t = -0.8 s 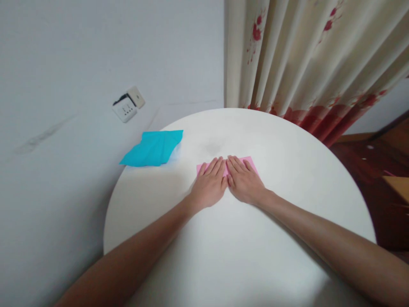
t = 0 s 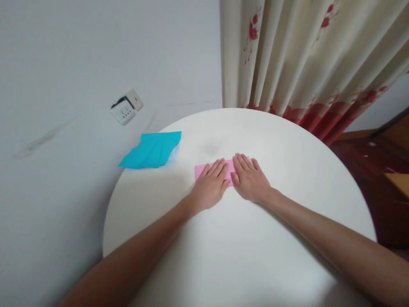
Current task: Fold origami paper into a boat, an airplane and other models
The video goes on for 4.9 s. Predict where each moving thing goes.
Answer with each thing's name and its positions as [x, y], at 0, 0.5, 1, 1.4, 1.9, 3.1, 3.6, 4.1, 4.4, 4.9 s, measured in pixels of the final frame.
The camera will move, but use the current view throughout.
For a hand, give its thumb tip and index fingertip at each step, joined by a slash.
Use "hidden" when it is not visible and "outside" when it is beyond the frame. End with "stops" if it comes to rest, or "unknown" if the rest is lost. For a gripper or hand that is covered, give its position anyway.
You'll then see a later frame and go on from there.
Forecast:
left hand: [227, 180]/[227, 164] [227, 183]/[228, 166] [224, 179]/[226, 165] [223, 178]/[224, 163] [226, 179]/[229, 165] [218, 175]/[216, 162] [220, 177]/[222, 164] [223, 178]/[225, 163] stops
right hand: [233, 173]/[234, 158] [228, 174]/[225, 160] [227, 174]/[226, 159] [227, 175]/[226, 160] [228, 175]/[230, 160] [224, 180]/[219, 166] [224, 180]/[220, 164] [226, 178]/[225, 162] [230, 173]/[230, 158] [239, 165]/[238, 149]

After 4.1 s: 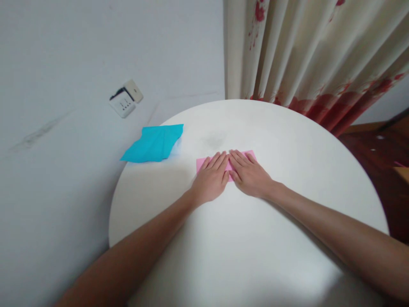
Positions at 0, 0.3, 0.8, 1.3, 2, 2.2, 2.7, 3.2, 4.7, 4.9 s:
left hand: [228, 172]/[229, 157] [229, 173]/[230, 157] [229, 173]/[230, 158] [229, 173]/[230, 156] [229, 173]/[230, 158] [229, 173]/[231, 159] [229, 173]/[230, 158] [223, 169]/[221, 154] [221, 170]/[232, 161] [228, 169]/[232, 158]
right hand: [231, 171]/[229, 155] [234, 167]/[234, 152] [244, 158]/[243, 141] [231, 169]/[230, 154] [233, 168]/[230, 154] [241, 160]/[237, 151] [247, 157]/[247, 140] [247, 166]/[233, 164] [238, 167]/[235, 153] [238, 167]/[235, 153]

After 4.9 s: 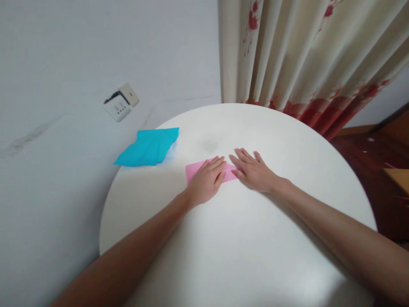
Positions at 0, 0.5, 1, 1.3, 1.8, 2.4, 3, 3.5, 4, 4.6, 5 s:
left hand: [223, 173]/[227, 162] [224, 177]/[227, 168] [224, 176]/[224, 160] [223, 175]/[220, 159] [223, 176]/[220, 160] [223, 177]/[224, 161] [226, 181]/[227, 163] [225, 179]/[221, 160] [226, 179]/[221, 161] [228, 184]/[229, 165] [228, 184]/[230, 167]
right hand: [233, 171]/[230, 156] [233, 175]/[222, 159] [226, 176]/[224, 160] [225, 176]/[223, 160] [226, 175]/[223, 161] [228, 173]/[229, 158] [228, 172]/[228, 158] [229, 173]/[229, 158] [229, 173]/[228, 159] [231, 170]/[229, 158] [232, 170]/[229, 157]

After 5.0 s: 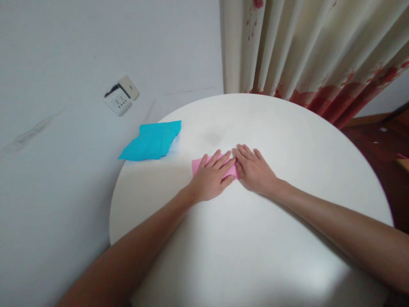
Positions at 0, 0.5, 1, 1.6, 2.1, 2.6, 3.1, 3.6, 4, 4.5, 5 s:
left hand: [233, 176]/[235, 160] [228, 168]/[226, 152] [225, 167]/[224, 152] [225, 167]/[224, 152] [228, 169]/[231, 155] [228, 170]/[231, 157] [229, 169]/[227, 153] [228, 169]/[219, 152] [227, 169]/[219, 152] [231, 172]/[228, 154] [232, 172]/[227, 154]
right hand: [237, 162]/[234, 150] [235, 167]/[227, 152] [229, 170]/[227, 155] [228, 170]/[227, 154] [235, 163]/[235, 149] [246, 153]/[243, 141] [231, 169]/[227, 154] [231, 169]/[228, 153] [237, 160]/[238, 147] [241, 156]/[236, 142] [234, 163]/[233, 150]

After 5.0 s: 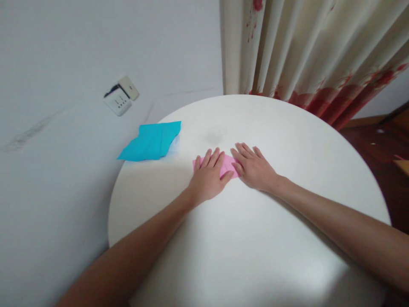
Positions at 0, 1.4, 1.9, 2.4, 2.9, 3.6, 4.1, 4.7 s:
pink origami paper: [225, 167] [231, 171] [225, 153] [227, 150] [230, 149] [230, 159] [229, 164] [228, 169]
left hand: [231, 173]/[226, 154] [231, 170]/[226, 151] [205, 141]/[206, 138] [211, 146]/[213, 136] [221, 154]/[217, 138] [227, 163]/[225, 170] [226, 167]/[227, 169] [226, 173]/[237, 161]
right hand: [234, 163]/[232, 150] [237, 171]/[240, 170] [238, 152]/[245, 158] [240, 148]/[244, 154] [242, 145]/[246, 150] [236, 153]/[241, 158] [237, 155]/[241, 163] [234, 161]/[236, 156]

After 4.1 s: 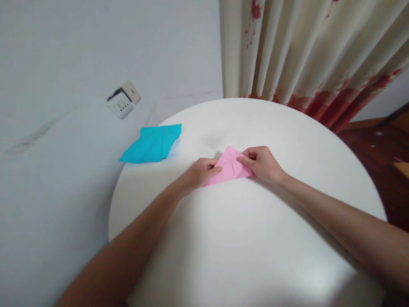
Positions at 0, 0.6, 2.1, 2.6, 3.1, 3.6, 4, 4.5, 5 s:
pink origami paper: [229, 166] [228, 171] [225, 175] [226, 171] stops
left hand: [226, 169]/[227, 171] [226, 175]/[237, 163] [231, 180]/[231, 160] [234, 197]/[228, 171] [231, 178]/[236, 163] unknown
right hand: [237, 157]/[241, 165] [234, 163]/[236, 158] [227, 173]/[232, 151] [228, 173]/[232, 151] [230, 169]/[230, 150] [248, 150]/[249, 139] [240, 160]/[232, 144] [237, 160]/[237, 146] [235, 160]/[230, 147]

